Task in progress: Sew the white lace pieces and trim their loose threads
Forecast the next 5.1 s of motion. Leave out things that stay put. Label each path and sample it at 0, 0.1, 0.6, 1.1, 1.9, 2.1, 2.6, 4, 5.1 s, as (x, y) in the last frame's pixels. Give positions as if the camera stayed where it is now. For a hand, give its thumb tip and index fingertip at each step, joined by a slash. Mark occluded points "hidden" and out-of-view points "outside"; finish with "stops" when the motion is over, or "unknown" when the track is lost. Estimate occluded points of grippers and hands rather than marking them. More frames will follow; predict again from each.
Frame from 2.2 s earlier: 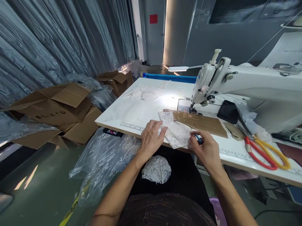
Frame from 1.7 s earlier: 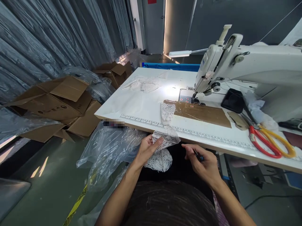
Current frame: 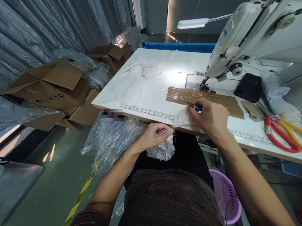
blue thread snips: (195, 107) (201, 103) (176, 136) (174, 136) (181, 148) (192, 146) (187, 148) (191, 151) (182, 151)
white lace piece: (166, 142) (166, 140) (165, 142) (165, 143) (167, 151) (168, 154) (171, 155) (173, 157) (166, 152)
left hand: (173, 133)/(173, 134) (175, 133)/(175, 135) (173, 136)/(172, 139) (173, 139)/(169, 143) (172, 156)/(167, 136) (173, 154)/(171, 146) (176, 154)/(175, 153) (167, 153)/(167, 153) (167, 146)/(165, 141)
right hand: (190, 108)/(193, 109) (198, 105)/(199, 102) (180, 134)/(176, 144) (173, 135)/(175, 144) (169, 152)/(167, 150) (179, 145)/(175, 143) (177, 145)/(174, 152) (178, 154)/(177, 155) (171, 154)/(170, 152)

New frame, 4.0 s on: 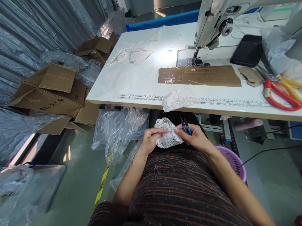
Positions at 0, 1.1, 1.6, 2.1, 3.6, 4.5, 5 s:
blue thread snips: (186, 127) (179, 130) (192, 126) (230, 95) (174, 135) (182, 127) (192, 122)
white lace piece: (168, 134) (161, 131) (162, 134) (162, 134) hidden hidden hidden
white lace piece: (179, 100) (179, 100) (179, 100) (186, 99) (161, 133) (171, 134) (166, 133)
left hand: (165, 133)/(165, 133) (164, 127)/(162, 124) (153, 118)/(152, 115) (176, 113)/(182, 101) (160, 136)/(164, 130) (166, 125)/(170, 136) (162, 123)/(167, 123)
right hand: (174, 132)/(174, 134) (168, 134)/(169, 133) (183, 124)/(179, 125) (217, 90)/(209, 89) (170, 137)/(169, 137) (173, 132)/(168, 125) (181, 123)/(178, 122)

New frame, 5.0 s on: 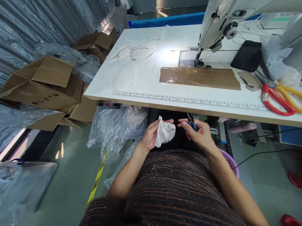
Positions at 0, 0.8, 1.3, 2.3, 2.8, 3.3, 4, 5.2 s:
blue thread snips: (192, 122) (181, 127) (189, 124) (174, 128) (183, 128) (187, 123) (179, 131) (175, 128)
left hand: (162, 122)/(167, 123) (162, 121)/(164, 114) (175, 130)/(173, 131) (173, 127)/(169, 132) (169, 135)/(170, 127) (167, 133)/(166, 132) (165, 135)/(164, 118) (168, 121)/(165, 113)
right hand: (182, 123)/(178, 122) (172, 128)/(172, 131) (177, 129)/(176, 126) (175, 129)/(175, 140) (172, 130)/(174, 133) (177, 125)/(177, 129) (170, 135)/(168, 138) (179, 127)/(169, 134)

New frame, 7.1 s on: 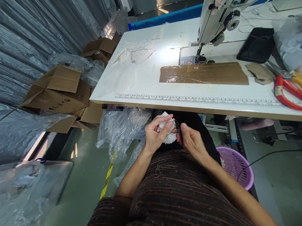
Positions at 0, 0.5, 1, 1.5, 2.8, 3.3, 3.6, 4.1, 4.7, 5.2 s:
blue thread snips: (178, 127) (176, 127) (177, 126) (176, 126) (178, 128) (177, 127) (175, 127) (188, 121) (180, 124) (182, 132)
white lace piece: (168, 128) (168, 129) (169, 128) (169, 130) (169, 130) (169, 130) (169, 130) (165, 134) (164, 131) (164, 129)
left hand: (173, 125)/(172, 118) (174, 126)/(172, 117) (174, 126)/(173, 118) (174, 125)/(171, 116) (174, 124)/(170, 116) (176, 125)/(173, 118) (175, 125)/(171, 116) (156, 123)/(158, 129) (150, 117)/(162, 110) (169, 126)/(166, 118)
right hand: (181, 126)/(171, 137) (178, 126)/(174, 138) (179, 124)/(175, 137) (179, 126)/(177, 139) (180, 127)/(175, 140) (179, 128)/(176, 140) (177, 128)/(175, 140) (180, 121)/(180, 122) (170, 126)/(172, 130) (170, 133)/(173, 132)

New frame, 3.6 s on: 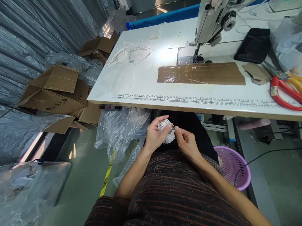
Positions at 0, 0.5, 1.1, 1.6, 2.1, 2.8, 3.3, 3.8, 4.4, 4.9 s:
blue thread snips: (173, 127) (186, 121) (177, 125) (180, 132) (175, 130) stops
left hand: (173, 125)/(169, 116) (153, 123)/(156, 129) (148, 117)/(160, 111) (167, 126)/(163, 118) (169, 124)/(165, 116) (171, 125)/(168, 116) (171, 124)/(170, 119) (172, 126)/(169, 117) (173, 127)/(170, 118) (173, 128)/(170, 117)
right hand: (174, 128)/(173, 140) (177, 121)/(177, 122) (168, 126)/(170, 130) (168, 133)/(171, 132) (179, 130)/(171, 137) (178, 127)/(171, 136) (178, 126)/(172, 139) (174, 126)/(173, 138) (177, 125)/(173, 137) (177, 126)/(174, 138)

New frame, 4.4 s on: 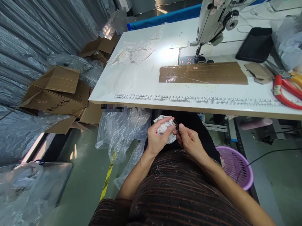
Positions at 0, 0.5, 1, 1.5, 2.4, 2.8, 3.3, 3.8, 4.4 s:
blue thread snips: (177, 128) (178, 128) (177, 127) (177, 127) (240, 84) stops
white lace piece: hidden hidden hidden hidden (163, 128) (165, 131) (164, 132) (164, 132) (156, 135)
white lace piece: (166, 129) (166, 129) (166, 128) (167, 128) (161, 146) (171, 147) (172, 147) (174, 152) (168, 139)
left hand: (175, 127)/(171, 118) (176, 128)/(171, 117) (176, 128)/(172, 117) (176, 128)/(171, 117) (161, 144)/(163, 136) (169, 124)/(171, 120) (167, 124)/(169, 125) (166, 126)/(167, 126) (157, 124)/(167, 132)
right hand: (179, 125)/(175, 137) (179, 125)/(176, 138) (180, 125)/(175, 137) (180, 125)/(176, 138) (167, 151)/(165, 133) (178, 142)/(176, 140) (176, 145)/(172, 139) (175, 152)/(170, 149) (169, 133)/(168, 124)

